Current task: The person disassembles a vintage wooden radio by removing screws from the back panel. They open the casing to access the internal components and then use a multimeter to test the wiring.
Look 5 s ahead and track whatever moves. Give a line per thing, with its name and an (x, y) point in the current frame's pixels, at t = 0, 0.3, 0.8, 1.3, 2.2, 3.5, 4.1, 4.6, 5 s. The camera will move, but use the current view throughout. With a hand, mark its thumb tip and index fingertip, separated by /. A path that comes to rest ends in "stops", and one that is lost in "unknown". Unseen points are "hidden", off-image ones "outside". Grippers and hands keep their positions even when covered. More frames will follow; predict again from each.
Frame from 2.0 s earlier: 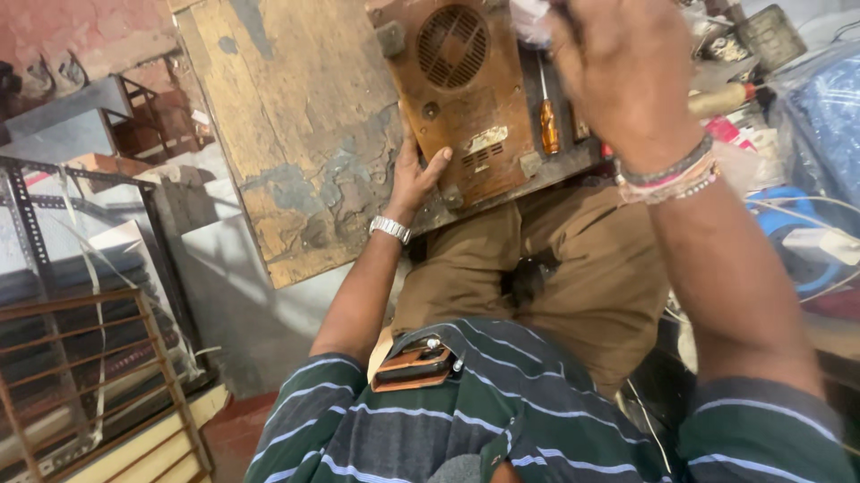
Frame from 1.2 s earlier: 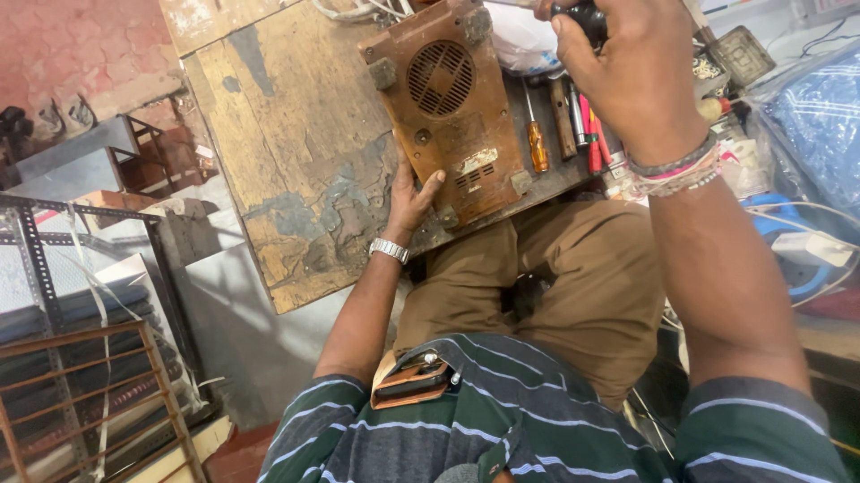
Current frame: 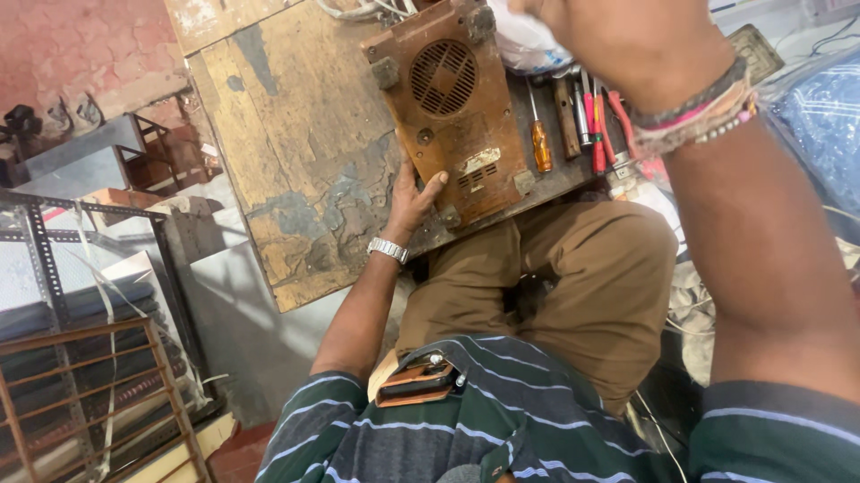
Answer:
black-handled screwdriver: hidden hidden hidden outside outside (355, 69) (584, 111) (534, 121) (535, 122)

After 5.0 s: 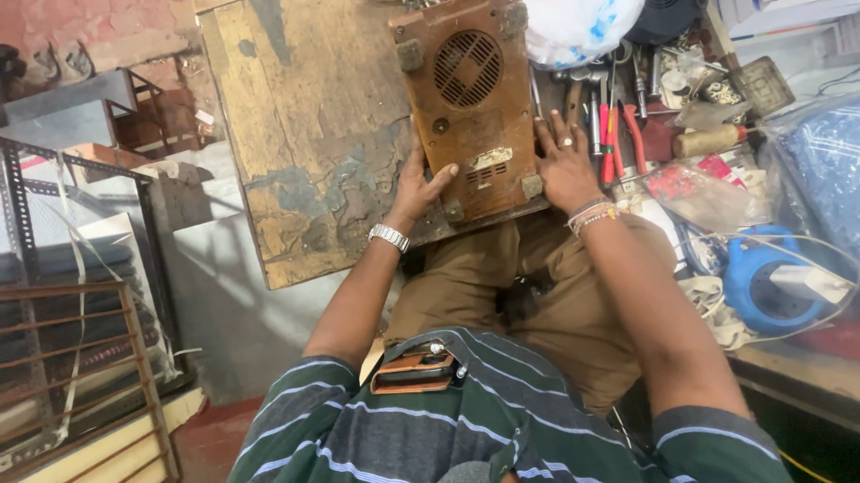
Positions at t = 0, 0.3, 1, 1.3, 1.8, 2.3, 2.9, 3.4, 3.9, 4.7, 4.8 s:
orange-handled screwdriver: (536, 101) (542, 129) (627, 11) outside outside outside outside outside outside outside outside
left hand: (455, 169)/(413, 118) (455, 168)/(415, 118) (454, 168)/(414, 118) (454, 167)/(413, 117) (457, 171)/(417, 116) (455, 169)/(416, 117) (449, 168)/(421, 128) (450, 168)/(425, 128) (451, 171)/(425, 130) (453, 168)/(410, 116) (453, 167)/(409, 116)
right hand: (541, 167)/(535, 154) (549, 165)/(538, 151) (645, 28)/outside (627, 10)/outside (580, 9)/outside (600, 8)/outside outside outside outside outside outside

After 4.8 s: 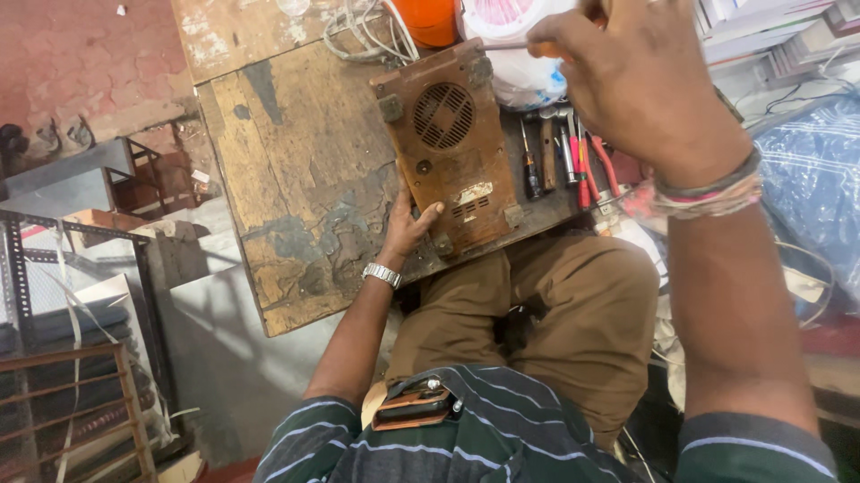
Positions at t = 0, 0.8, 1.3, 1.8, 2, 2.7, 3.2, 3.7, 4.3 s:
orange-handled screwdriver: (521, 46) (540, 54) (552, 46) (590, 96) (598, 98) (484, 120) (452, 119) (398, 120) hidden
left hand: (441, 205)/(396, 160) (441, 204)/(397, 159) (441, 204)/(395, 159) (445, 205)/(399, 159) (445, 206)/(399, 160) (445, 205)/(399, 159) (447, 206)/(401, 160) (444, 204)/(417, 170) (440, 203)/(410, 169)
right hand: (554, 55)/(552, 33) (537, 71)/(550, 35) (533, 57)/(570, 33) (613, 109)/(620, 97) (619, 117)/(629, 100) (502, 135)/(507, 116) (462, 132)/(467, 115) (409, 135)/(412, 122) (389, 95)/(385, 83)

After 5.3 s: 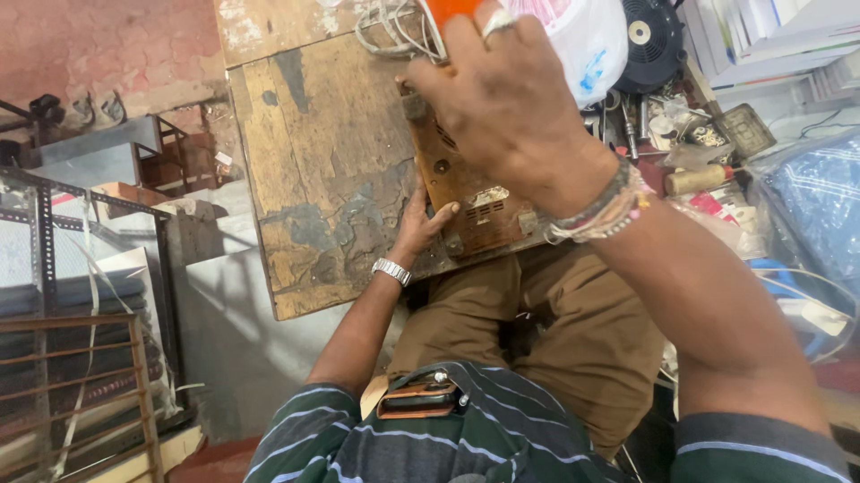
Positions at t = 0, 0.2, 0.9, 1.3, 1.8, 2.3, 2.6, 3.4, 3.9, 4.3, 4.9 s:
brown vented back panel: (470, 196) (470, 196) (470, 196) (470, 196) (470, 196) (490, 140) (493, 141) (505, 165) (486, 160) (480, 154) (474, 156)
orange-handled screwdriver: hidden (444, 83) hidden hidden (456, 87) (576, 178) (572, 182) (568, 177) (588, 184) stops
left hand: (455, 206)/(425, 166) (458, 205)/(430, 167) (453, 204)/(419, 160) (452, 204)/(416, 159) (454, 197)/(420, 160) (460, 240)/(444, 211) (459, 252)/(457, 224) (479, 268)/(470, 240) (473, 271)/(467, 240) (443, 222)/(417, 199) (443, 210)/(433, 188)
right hand: (419, 78)/(445, 80) (416, 109)/(425, 77) (403, 94)/(414, 66) (408, 98)/(415, 88) (465, 99)/(472, 75) (578, 191)/(585, 178) (568, 201)/(580, 188) (559, 199)/(562, 185) (564, 210)/(573, 197) (554, 214)/(568, 196) (554, 211)/(568, 196)

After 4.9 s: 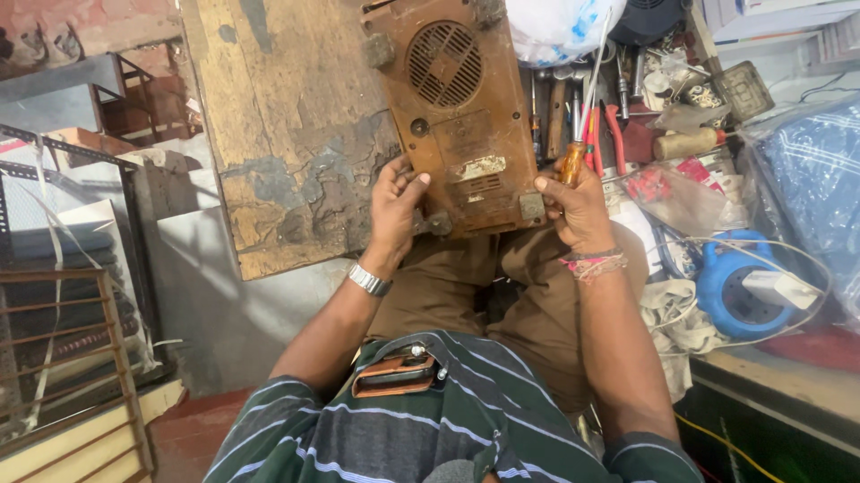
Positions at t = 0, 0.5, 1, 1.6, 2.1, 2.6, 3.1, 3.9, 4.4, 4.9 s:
brown vented back panel: (457, 118) (381, 102) (302, 119) (321, 137) stops
yellow casing with wiring: hidden (458, 102) (458, 102) (458, 102) (458, 102) (454, 103) (453, 104) (480, 73) (493, 68) (495, 67)
orange-handled screwdriver: (575, 153) (569, 152) (556, 158) (555, 162) (554, 161) (551, 163) (560, 157) (547, 169) hidden hidden
left hand: (424, 177)/(413, 153) (350, 169)/(342, 138) (287, 169)/(281, 148) (297, 168)/(295, 152) (302, 158)/(300, 141) (407, 155)/(395, 135) (422, 172)/(404, 140) (455, 128)/(436, 111) (470, 141)/(454, 123) (443, 173)/(437, 155)
right hand: (540, 182)/(557, 166) (539, 170)/(552, 166) (539, 176)/(562, 171) (539, 180)/(560, 177) (538, 178)/(558, 173) (537, 179)/(557, 174) (544, 170)/(564, 164) (529, 175)/(547, 159) (528, 178)/(545, 149) (528, 188)/(525, 176)

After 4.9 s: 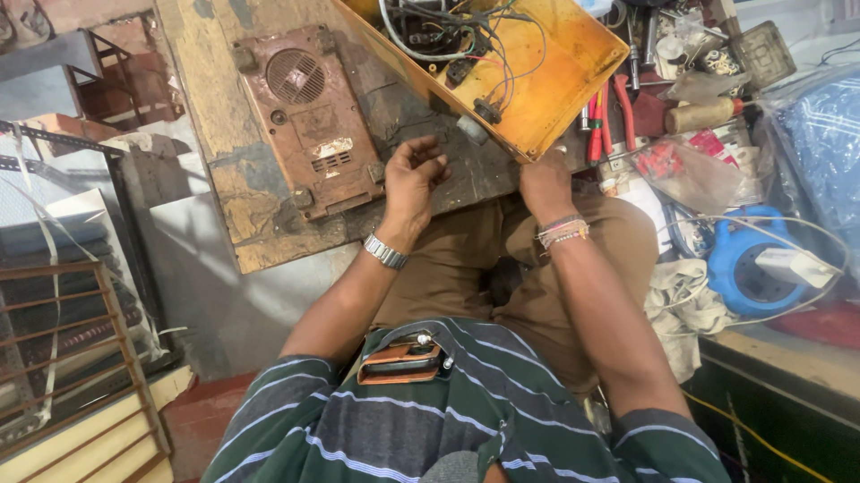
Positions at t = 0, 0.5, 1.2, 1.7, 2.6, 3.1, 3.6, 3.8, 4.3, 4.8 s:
yellow casing with wiring: (490, 43) (490, 43) (487, 46) (475, 60) (415, 88) (416, 81) (422, 69) (429, 58) stops
orange-handled screwdriver: hidden hidden hidden hidden (508, 137) (508, 128) (518, 122) stops
left hand: (441, 159)/(434, 141) (431, 151)/(430, 147) (471, 110)/(409, 86) (459, 123)/(415, 81) (346, 60)/(379, 44) (264, 96)/(270, 74) (313, 111)/(302, 81) (326, 84)/(311, 63) (340, 82)/(318, 64) (344, 84)/(323, 64)
right hand: (530, 170)/(527, 158) (520, 163)/(529, 139) (517, 157)/(527, 129) (522, 159)/(530, 129) (520, 163)/(524, 142) (498, 166)/(504, 162) (504, 162)/(509, 148) (489, 159)/(491, 148) (491, 118)/(483, 115) (498, 119)/(455, 119)

